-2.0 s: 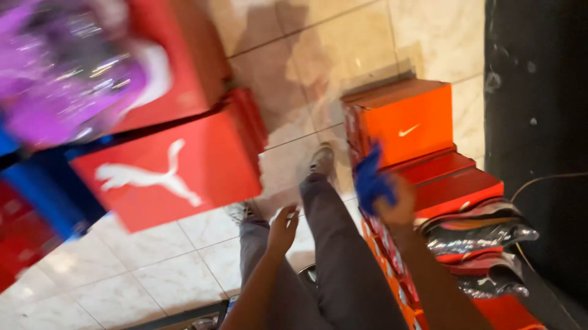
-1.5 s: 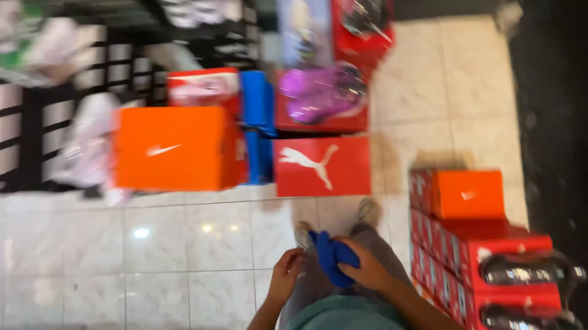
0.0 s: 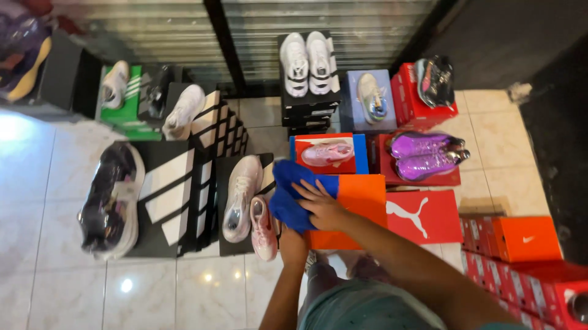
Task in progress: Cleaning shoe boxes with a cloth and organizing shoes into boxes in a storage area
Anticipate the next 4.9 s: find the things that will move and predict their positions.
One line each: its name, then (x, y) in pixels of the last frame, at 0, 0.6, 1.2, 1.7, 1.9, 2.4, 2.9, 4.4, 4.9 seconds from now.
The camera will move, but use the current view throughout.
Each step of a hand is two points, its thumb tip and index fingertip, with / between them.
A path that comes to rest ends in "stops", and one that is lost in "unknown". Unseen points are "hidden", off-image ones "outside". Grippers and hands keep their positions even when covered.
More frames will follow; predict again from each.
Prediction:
blue cloth: (296, 191) (305, 170) (338, 179) (345, 183) (318, 211) (310, 195) (333, 184) (413, 223) (533, 295)
orange Nike shoe box: (342, 213) (335, 212) (338, 210) (338, 210) (342, 208) (342, 208) (337, 204) (367, 218) (485, 271)
left hand: (300, 229)/(294, 230) (300, 220)/(287, 209) (299, 216)/(291, 203) (302, 215)/(295, 199) (299, 219)/(295, 205) (298, 217)/(295, 207) (300, 211)/(293, 196) (350, 227)/(324, 206) (474, 256)/(458, 245)
right hand: (313, 214)/(296, 204) (314, 180)/(318, 177) (344, 190)/(347, 179) (340, 205)/(332, 180) (320, 237)/(311, 214) (308, 209)/(311, 185) (324, 199)/(322, 175) (429, 229)/(418, 213) (551, 306)/(542, 287)

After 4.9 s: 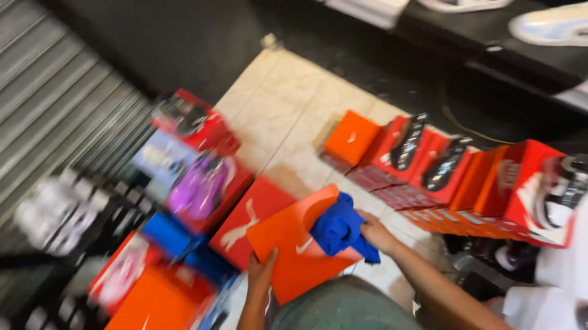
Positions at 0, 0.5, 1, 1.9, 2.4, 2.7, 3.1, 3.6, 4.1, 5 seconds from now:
blue cloth: (342, 229) (382, 175) (384, 109) (381, 104) (390, 105) (369, 140) (327, 231) (258, 305) (147, 300) (121, 317)
orange Nike shoe box: (301, 246) (348, 179) (368, 126) (372, 117) (363, 126) stops
left hand: (273, 252)/(267, 248) (321, 174)/(315, 174) (356, 138)/(346, 147) (362, 127)/(353, 134) (347, 146)/(346, 145) (344, 172)/(341, 172) (316, 242)/(304, 237) outside outside outside
right hand: (356, 226)/(344, 215) (395, 175)/(388, 169) (395, 107)/(389, 106) (385, 101)/(382, 100) (399, 101)/(395, 100) (381, 131)/(374, 129) (334, 224)/(313, 221) (256, 298)/(248, 293) (141, 304)/(139, 293) outside/(113, 322)

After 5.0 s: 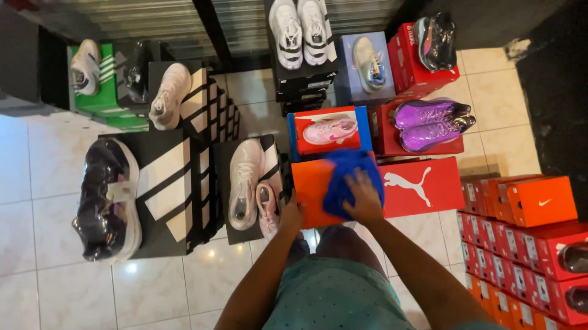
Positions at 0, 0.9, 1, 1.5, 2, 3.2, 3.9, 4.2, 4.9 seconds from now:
blue cloth: (351, 182) (322, 168) (353, 160) (327, 168) (323, 189) (374, 176) (380, 205) (326, 215) (326, 227)
orange Nike shoe box: (329, 191) (343, 197) (343, 194) (344, 194) (348, 191) (336, 185) (341, 183) stops
left hand: (301, 204)/(293, 189) (308, 206)/(301, 192) (308, 205)/(300, 191) (308, 204)/(301, 194) (307, 208)/(306, 200) (307, 197)/(298, 181) (309, 196)/(299, 179) stops
right hand: (339, 206)/(342, 179) (321, 165)/(319, 158) (347, 154)/(347, 154) (336, 181)/(318, 163) (331, 223)/(314, 201) (364, 186)/(381, 161) (385, 197)/(380, 199) (328, 213)/(327, 206) (317, 229)/(321, 227)

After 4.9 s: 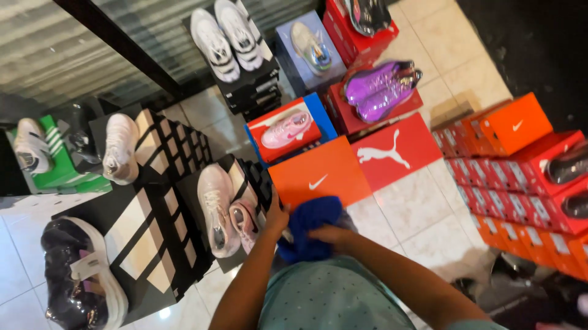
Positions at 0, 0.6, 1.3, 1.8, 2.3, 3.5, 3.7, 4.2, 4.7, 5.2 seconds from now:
blue cloth: (311, 227) (307, 207) (271, 167) (318, 148) (299, 244) (283, 128) (316, 115) (319, 108) (293, 119) (289, 119)
orange Nike shoe box: (319, 179) (324, 181) (321, 187) (314, 195) (330, 182) (319, 160) (316, 157) (314, 156) (319, 158) (320, 158)
left hand: (286, 200)/(273, 185) (298, 208)/(288, 199) (271, 157)/(272, 166) (340, 153)/(336, 145) (295, 218)/(291, 220) (306, 124)/(291, 111) (351, 112)/(340, 98) (349, 110)/(341, 96) (324, 110)/(313, 101) (320, 114)/(312, 103)
right hand: (301, 232)/(306, 228) (328, 210)/(319, 189) (336, 188)/(350, 147) (335, 192)/(344, 153) (361, 172)/(367, 146) (355, 136)/(344, 122) (353, 138)/(342, 127) (359, 139)/(346, 131) (364, 141)/(351, 132) (365, 137)/(351, 127)

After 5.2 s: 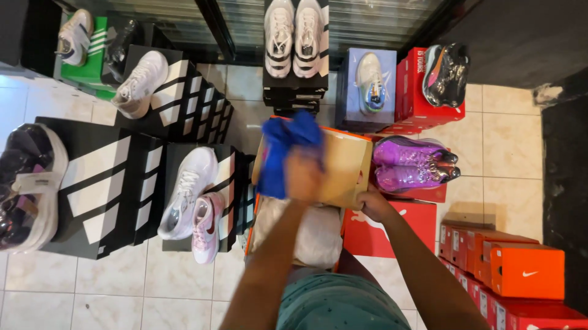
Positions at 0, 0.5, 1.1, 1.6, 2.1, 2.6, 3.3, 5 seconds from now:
blue cloth: (289, 151) (269, 254) (250, 258) (268, 301) outside outside (546, 311) (513, 311)
orange Nike shoe box: (305, 200) (302, 202) (302, 225) (348, 285) outside outside (579, 285) (555, 274)
left hand: (321, 162)/(320, 147) (277, 251)/(271, 249) (265, 238)/(262, 229) (287, 275)/(286, 278) (381, 324)/(380, 312) (442, 323)/(433, 312) (577, 300)/(535, 279) (512, 288)/(510, 286)
right hand: (359, 204)/(352, 186) (350, 210)/(348, 196) (329, 236)/(347, 221) (392, 318)/(402, 291) outside outside outside outside

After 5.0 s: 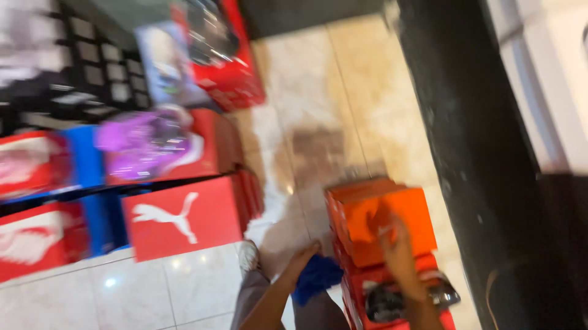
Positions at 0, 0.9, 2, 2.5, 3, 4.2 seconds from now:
blue cloth: (317, 278) outside outside outside outside outside
small pink Nike sneaker: outside outside outside outside (27, 228) hidden
left hand: (314, 251)/(320, 248) outside outside outside (15, 242)/(6, 225) outside
right hand: (382, 234)/(391, 216) outside outside outside outside outside

